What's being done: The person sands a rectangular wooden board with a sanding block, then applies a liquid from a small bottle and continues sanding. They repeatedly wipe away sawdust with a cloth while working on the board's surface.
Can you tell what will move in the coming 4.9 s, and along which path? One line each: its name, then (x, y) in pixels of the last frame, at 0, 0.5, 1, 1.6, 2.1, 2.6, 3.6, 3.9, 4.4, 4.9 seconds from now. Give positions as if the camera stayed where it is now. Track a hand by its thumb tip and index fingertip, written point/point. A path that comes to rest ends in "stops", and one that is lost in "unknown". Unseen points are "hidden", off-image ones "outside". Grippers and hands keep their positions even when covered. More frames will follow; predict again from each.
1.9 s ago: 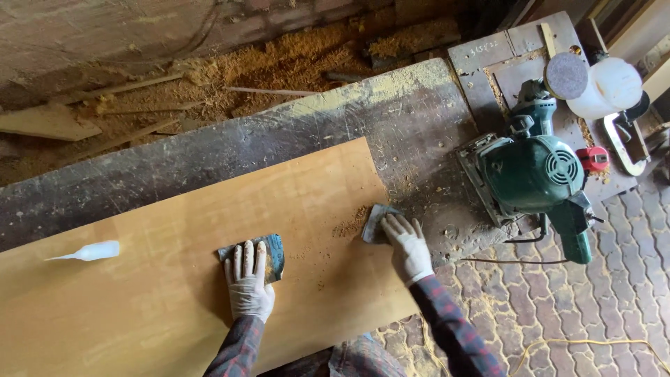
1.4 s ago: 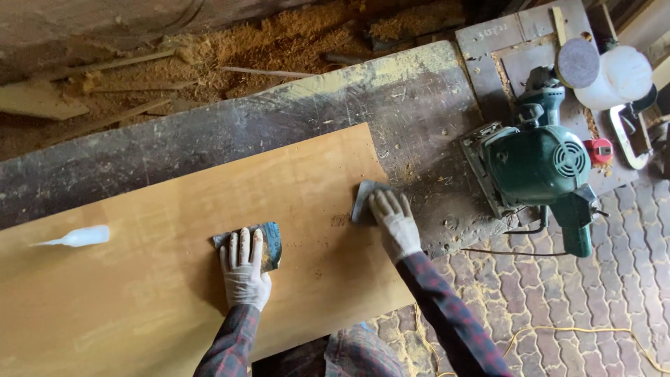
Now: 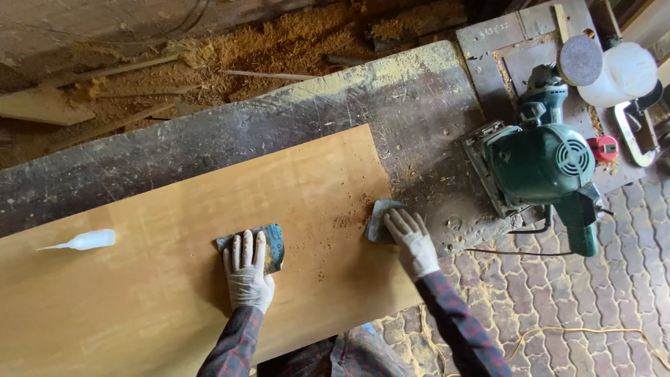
gray-blue metal scraper: (384, 221) (389, 216) (407, 210) (396, 214) (373, 227) (340, 233) (380, 202) (396, 223) (372, 249) (389, 218)
right hand: (406, 236)/(390, 214) (396, 230)/(393, 206) (407, 233)/(407, 214) (388, 245)/(377, 222) (381, 242)/(371, 220) (350, 250)/(340, 228) (390, 206)/(380, 197) (397, 244)/(388, 232) (388, 263)/(373, 241) (399, 236)/(388, 217)

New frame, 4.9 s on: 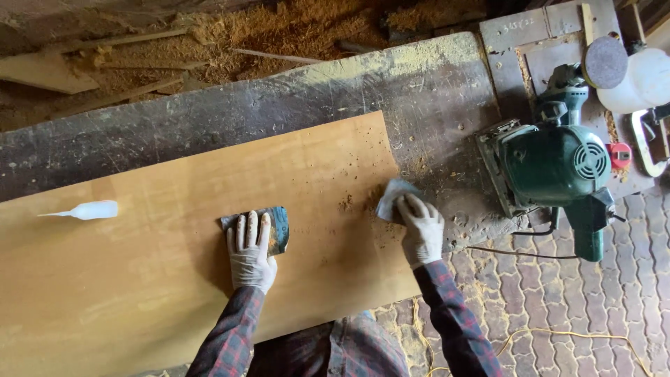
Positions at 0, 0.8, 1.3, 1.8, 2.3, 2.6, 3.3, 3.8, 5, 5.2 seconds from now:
dark blue-stained metal scraper: (261, 230) (257, 228) (257, 227) (256, 226) (253, 228) (255, 229) (377, 186) (373, 166) (381, 204) (379, 205)
gray-blue metal scraper: (398, 202) (371, 200) (391, 202) (370, 212) (394, 196) (396, 183) (408, 189) stops
left hand: (269, 252)/(265, 215) (265, 250)/(262, 214) (265, 249)/(262, 212) (263, 248)/(259, 212) (262, 250)/(259, 213) (263, 251)/(261, 214) (387, 204)/(392, 182) (374, 172)/(374, 153) (383, 220)/(394, 200) (374, 207)/(381, 186)
right hand: (408, 220)/(397, 201) (385, 218)/(367, 197) (406, 222)/(400, 193) (384, 233)/(370, 205) (409, 212)/(399, 194) (403, 201)/(400, 183) (409, 199)/(406, 188) stops

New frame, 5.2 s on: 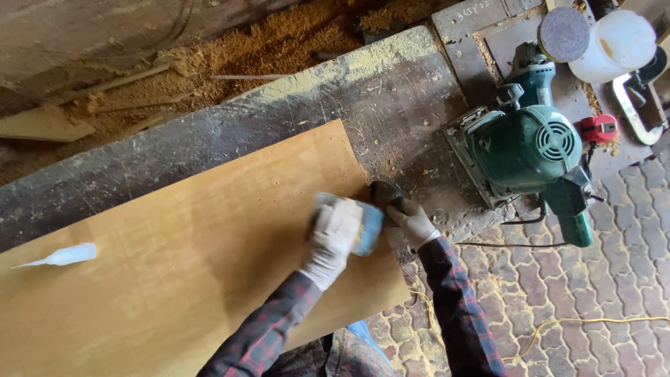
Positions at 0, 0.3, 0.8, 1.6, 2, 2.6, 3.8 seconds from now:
dark blue-stained metal scraper: (351, 222) (348, 202) (237, 238) (230, 263) stops
gray-blue metal scraper: (386, 199) (385, 196) (384, 194) (301, 268) (329, 258) (368, 201) (345, 211)
left hand: (346, 225)/(352, 203) (342, 215)/(350, 188) (250, 250)/(246, 221) (237, 284)/(233, 247) stops
right hand: (389, 209)/(384, 200) (387, 209)/(384, 200) (386, 212)/(387, 194) (312, 276)/(300, 264) (345, 271)/(329, 251) (370, 229)/(360, 205) (359, 234)/(349, 209)

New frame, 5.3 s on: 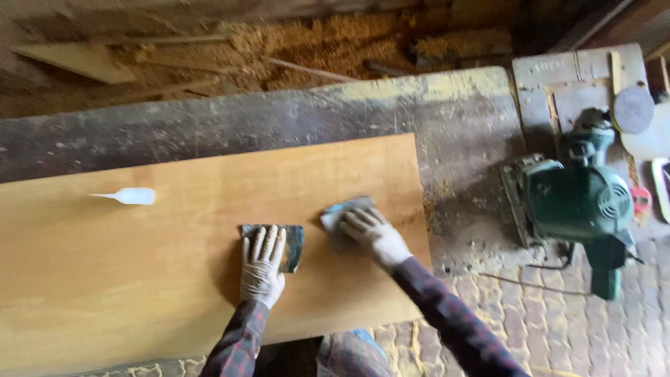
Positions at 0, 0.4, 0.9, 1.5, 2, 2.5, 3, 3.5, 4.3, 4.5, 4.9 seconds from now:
dark blue-stained metal scraper: (275, 246) (275, 248) (332, 251) outside outside outside outside outside outside outside outside
gray-blue metal scraper: (347, 218) (385, 262) (305, 265) (197, 269) outside outside outside outside outside outside outside
left hand: (279, 271)/(282, 231) (280, 273)/(281, 231) (281, 319)/(258, 294) outside/(28, 364) outside outside outside/(4, 235) outside outside outside/(13, 221) outside/(7, 226)
right hand: (365, 232)/(347, 218) (399, 281)/(380, 256) unknown

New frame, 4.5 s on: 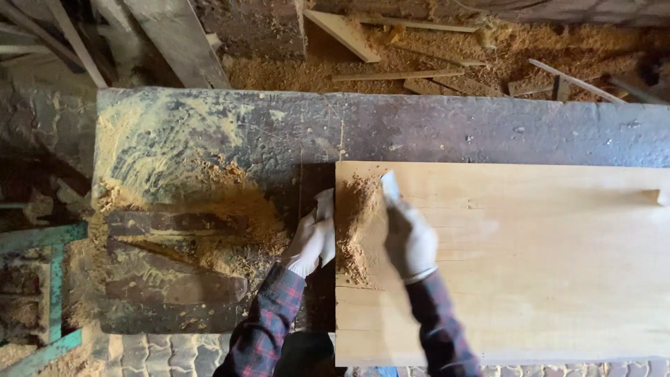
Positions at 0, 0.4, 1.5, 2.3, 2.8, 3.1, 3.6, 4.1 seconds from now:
dark blue-stained metal scraper: (326, 220) (323, 220) (313, 242) (316, 242) (316, 246) (318, 247) stops
gray-blue metal scraper: (392, 191) (367, 208) (361, 263) (432, 223) (415, 206) (409, 202) (393, 233) (374, 205)
left hand: (330, 225)/(333, 223) (328, 225)/(329, 228) (310, 249)/(320, 247) (314, 246)/(322, 246) (318, 248)/(324, 249) (320, 249)/(325, 248) (321, 247)/(328, 245) (325, 246)/(331, 248)
right hand: (388, 206)/(383, 193) (381, 215)/(359, 208) (374, 285)/(359, 265) (442, 246)/(432, 217) (419, 237)/(407, 211) (413, 228)/(400, 201) (406, 243)/(388, 229) (390, 216)/(371, 200)

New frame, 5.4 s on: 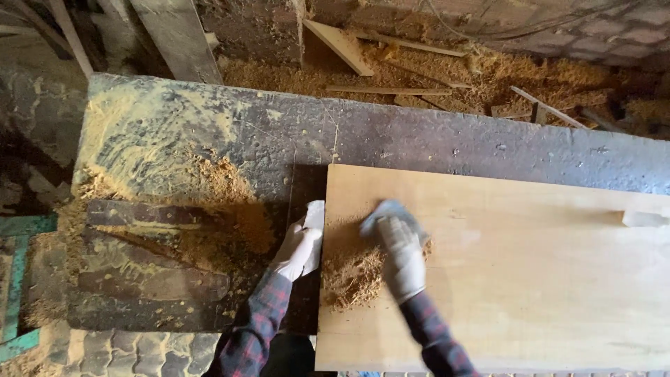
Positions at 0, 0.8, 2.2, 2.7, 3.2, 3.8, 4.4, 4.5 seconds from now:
dark blue-stained metal scraper: (313, 232) (313, 234) (317, 230) (320, 229) (316, 228) (315, 208) stops
gray-blue metal scraper: (392, 223) (353, 212) (357, 211) (360, 197) (351, 226) (358, 200) (353, 191) (363, 194)
left hand: (316, 233)/(311, 232) (317, 233)/(315, 229) (320, 214)/(323, 204) (320, 212)/(333, 210) (312, 209)/(333, 208) (314, 186)/(317, 189) stops
right hand: (375, 247)/(362, 225) (362, 231)/(342, 216) (354, 225)/(353, 206) (353, 220)/(347, 198) (353, 237)/(340, 212) (361, 214)/(346, 192) (361, 210)/(338, 188) (366, 201)/(345, 191)

